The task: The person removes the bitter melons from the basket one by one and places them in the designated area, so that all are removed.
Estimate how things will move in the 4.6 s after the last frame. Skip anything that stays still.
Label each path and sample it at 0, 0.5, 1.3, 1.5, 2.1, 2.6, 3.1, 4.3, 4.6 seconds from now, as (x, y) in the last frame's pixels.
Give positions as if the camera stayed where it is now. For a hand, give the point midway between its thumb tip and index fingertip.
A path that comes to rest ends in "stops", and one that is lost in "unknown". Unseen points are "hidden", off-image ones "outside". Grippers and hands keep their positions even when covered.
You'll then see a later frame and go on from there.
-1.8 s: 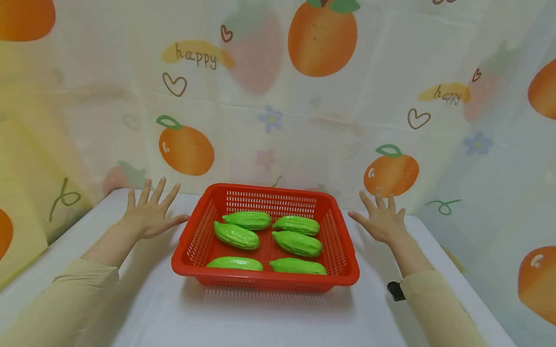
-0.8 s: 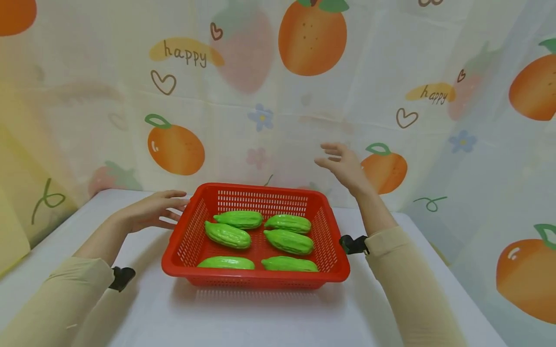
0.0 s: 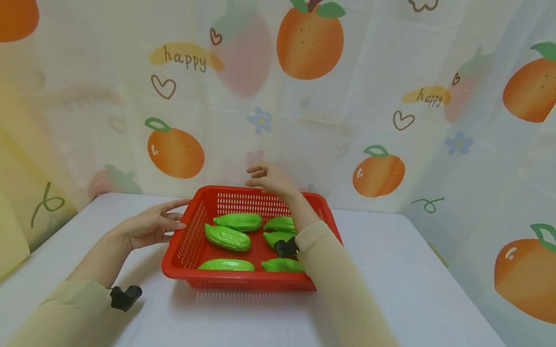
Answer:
green bitter melon: (239, 222) (239, 222) (239, 222) (239, 222) (239, 223) (238, 223) (237, 215) (250, 190) (256, 179)
right hand: (242, 177) (237, 193) (240, 212) (242, 215) (243, 219) (243, 217) (241, 212) (253, 189) (258, 180)

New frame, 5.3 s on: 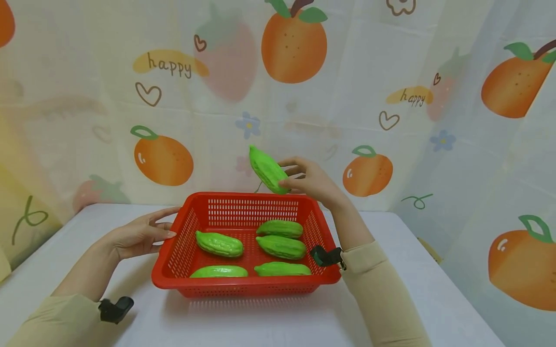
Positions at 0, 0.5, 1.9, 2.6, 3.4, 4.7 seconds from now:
green bitter melon: (269, 171) (295, 170) (349, 204) (349, 224) (348, 232) (346, 234)
right hand: (272, 174) (297, 175) (348, 207) (348, 227) (347, 235) (351, 230)

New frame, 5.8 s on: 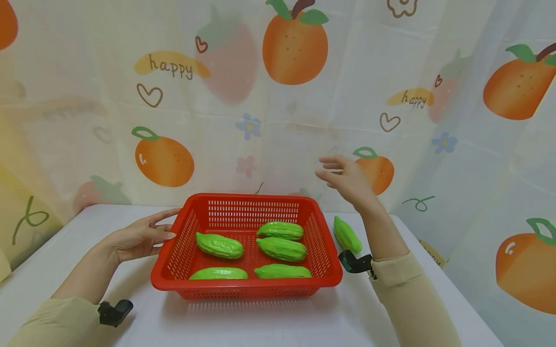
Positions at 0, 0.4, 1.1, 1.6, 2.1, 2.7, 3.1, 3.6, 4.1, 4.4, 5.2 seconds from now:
green bitter melon: (220, 246) (220, 246) (220, 246) (220, 246) (220, 246) (220, 246) (220, 245) (220, 245) (220, 246) (219, 246) (224, 228)
right hand: (313, 167) (283, 163) (241, 178) (224, 190) (220, 208) (220, 229) (221, 240) (223, 245) (225, 246) (224, 245) (227, 229)

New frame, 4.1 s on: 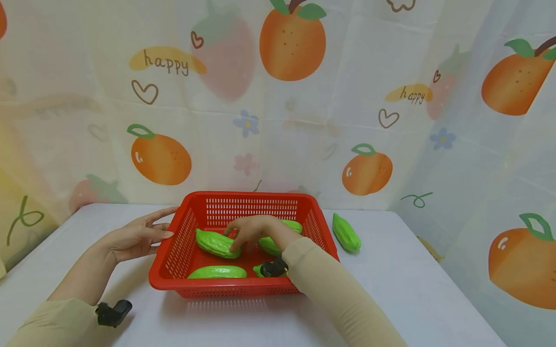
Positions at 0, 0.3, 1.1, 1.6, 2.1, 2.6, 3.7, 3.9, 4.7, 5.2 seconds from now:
green bitter melon: (218, 244) (217, 244) (222, 227) (220, 214) (218, 198) (231, 185) (283, 167) (291, 165) (322, 178) (337, 190)
right hand: (223, 244) (222, 244) (226, 227) (223, 216) (222, 202) (235, 191) (285, 174) (293, 174) (323, 185) (337, 196)

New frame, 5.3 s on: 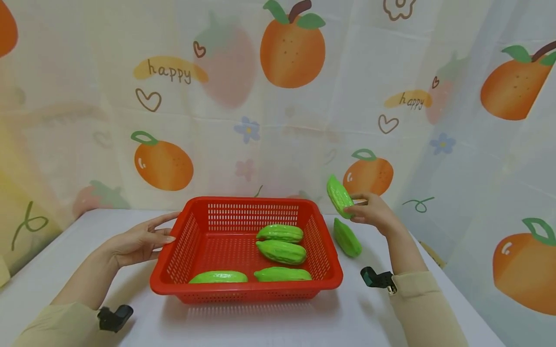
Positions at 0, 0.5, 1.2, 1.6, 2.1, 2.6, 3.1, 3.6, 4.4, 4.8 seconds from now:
green bitter melon: (341, 198) (355, 210) (365, 225) (367, 230) (368, 234) stops
right hand: (340, 203) (355, 216) (366, 230) (368, 235) (370, 239) (369, 240) (370, 240) (372, 240) (377, 227) (372, 220)

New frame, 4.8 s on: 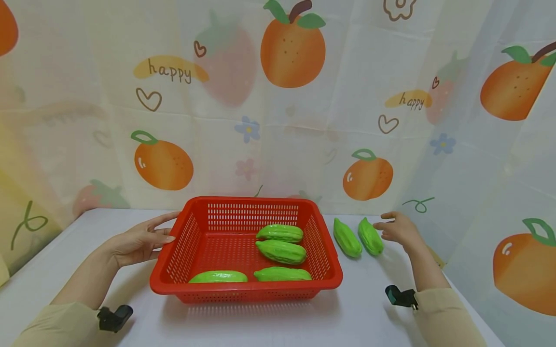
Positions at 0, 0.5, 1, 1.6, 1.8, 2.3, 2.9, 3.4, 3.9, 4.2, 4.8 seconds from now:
right hand: (372, 221) (358, 202) (337, 186) (302, 176) (288, 179) (258, 192) (227, 212) (213, 238) (215, 256) (217, 266) (219, 276)

